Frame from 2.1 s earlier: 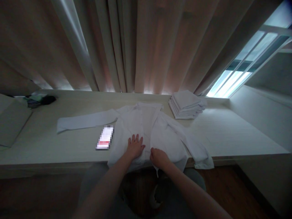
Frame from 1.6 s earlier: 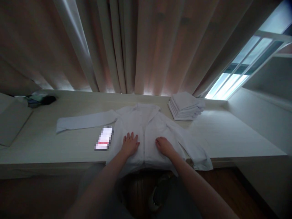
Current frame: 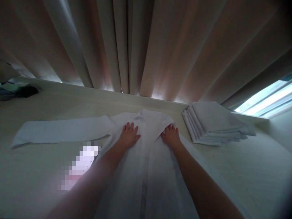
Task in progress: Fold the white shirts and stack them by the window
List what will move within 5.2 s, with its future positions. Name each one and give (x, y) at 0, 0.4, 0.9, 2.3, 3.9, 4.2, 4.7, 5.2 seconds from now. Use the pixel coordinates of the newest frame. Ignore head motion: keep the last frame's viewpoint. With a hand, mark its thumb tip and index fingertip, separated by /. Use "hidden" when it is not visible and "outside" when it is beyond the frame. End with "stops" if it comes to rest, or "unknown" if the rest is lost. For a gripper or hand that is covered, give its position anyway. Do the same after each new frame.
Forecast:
white long-sleeved shirt: (147, 155) (146, 151) (147, 153) (144, 181) (140, 192) (144, 188) (144, 181) (139, 187)
left hand: (140, 135)/(137, 127) (143, 125)/(142, 119) (147, 126)/(146, 119) (118, 218)/(116, 190) outside unknown
right hand: (162, 133)/(167, 125) (155, 122)/(154, 118) (153, 125)/(151, 121) (172, 204)/(175, 183) (117, 217)/(118, 195) (132, 201)/(136, 186) (137, 190)/(142, 181) (140, 187)/(143, 174)

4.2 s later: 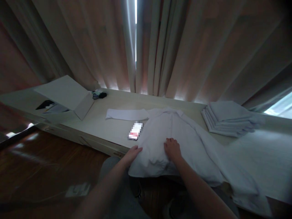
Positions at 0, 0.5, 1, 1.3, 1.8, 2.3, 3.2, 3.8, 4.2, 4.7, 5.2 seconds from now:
white long-sleeved shirt: (172, 140) (171, 139) (169, 139) (171, 139) (171, 142) (172, 142) (172, 136) (171, 135) (172, 132) (171, 129) (173, 130)
right hand: (165, 144)/(166, 140) (167, 142)/(170, 141) (169, 142)/(170, 138) (171, 142)/(172, 139) (171, 148)/(174, 142) (170, 151)/(174, 144) (179, 147)/(182, 140) (187, 129)/(190, 125) (184, 121)/(185, 117) (176, 117)/(178, 114) (180, 126)/(181, 120)

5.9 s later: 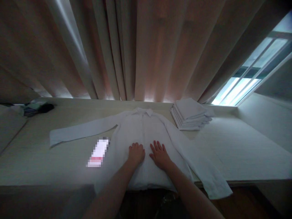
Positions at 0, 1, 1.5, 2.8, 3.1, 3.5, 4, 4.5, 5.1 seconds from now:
white long-sleeved shirt: (144, 145) (144, 146) (142, 145) (141, 139) (140, 142) (141, 146) (144, 146) (144, 149) (145, 150)
left hand: (144, 150)/(141, 148) (133, 155)/(130, 145) (131, 151)/(129, 143) (130, 143)/(127, 135) (131, 143)/(127, 135) (131, 157)/(129, 146) (129, 165)/(127, 153) (131, 176)/(133, 162) unknown

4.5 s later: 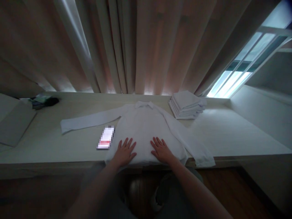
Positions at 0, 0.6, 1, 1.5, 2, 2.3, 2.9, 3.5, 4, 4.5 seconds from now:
right hand: (152, 152)/(151, 141) (153, 154)/(151, 143) (155, 164)/(149, 153) (159, 161)/(149, 153) (159, 161)/(150, 154) unknown

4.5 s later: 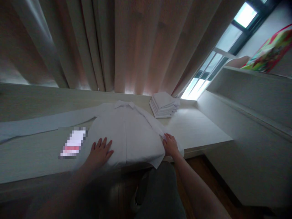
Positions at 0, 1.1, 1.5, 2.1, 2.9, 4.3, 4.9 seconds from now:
white long-sleeved shirt: (126, 133) (126, 133) (124, 133) (122, 134) (119, 134) (130, 128) (132, 129)
left hand: (112, 151)/(111, 142) (114, 148)/(112, 139) (114, 148)/(112, 139) (112, 149)/(111, 140) (100, 143)/(100, 138) (146, 109)/(144, 109) (140, 109)/(139, 107)
right hand: (165, 140)/(165, 135) (185, 147)/(185, 148) unknown

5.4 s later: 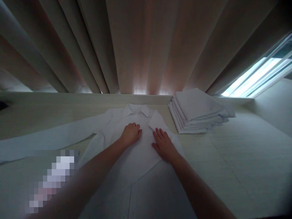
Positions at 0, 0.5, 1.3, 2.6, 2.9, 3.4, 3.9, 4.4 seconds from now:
white long-sleeved shirt: (137, 156) (131, 163) (130, 168) (133, 151) (132, 150) (128, 160) (125, 170) (126, 174)
left hand: (142, 132)/(139, 131) (120, 160)/(117, 158) (107, 173)/(108, 159) (128, 122)/(126, 116) (126, 122)/(124, 116) (116, 153)/(114, 140) (105, 172)/(104, 155) (98, 197)/(98, 174)
right hand: (154, 144)/(153, 133) (158, 150)/(159, 138) (162, 155)/(164, 144) (139, 120)/(143, 115) (138, 119)/(142, 114) (139, 149)/(143, 136) (143, 163)/(146, 147) (152, 172)/(157, 157)

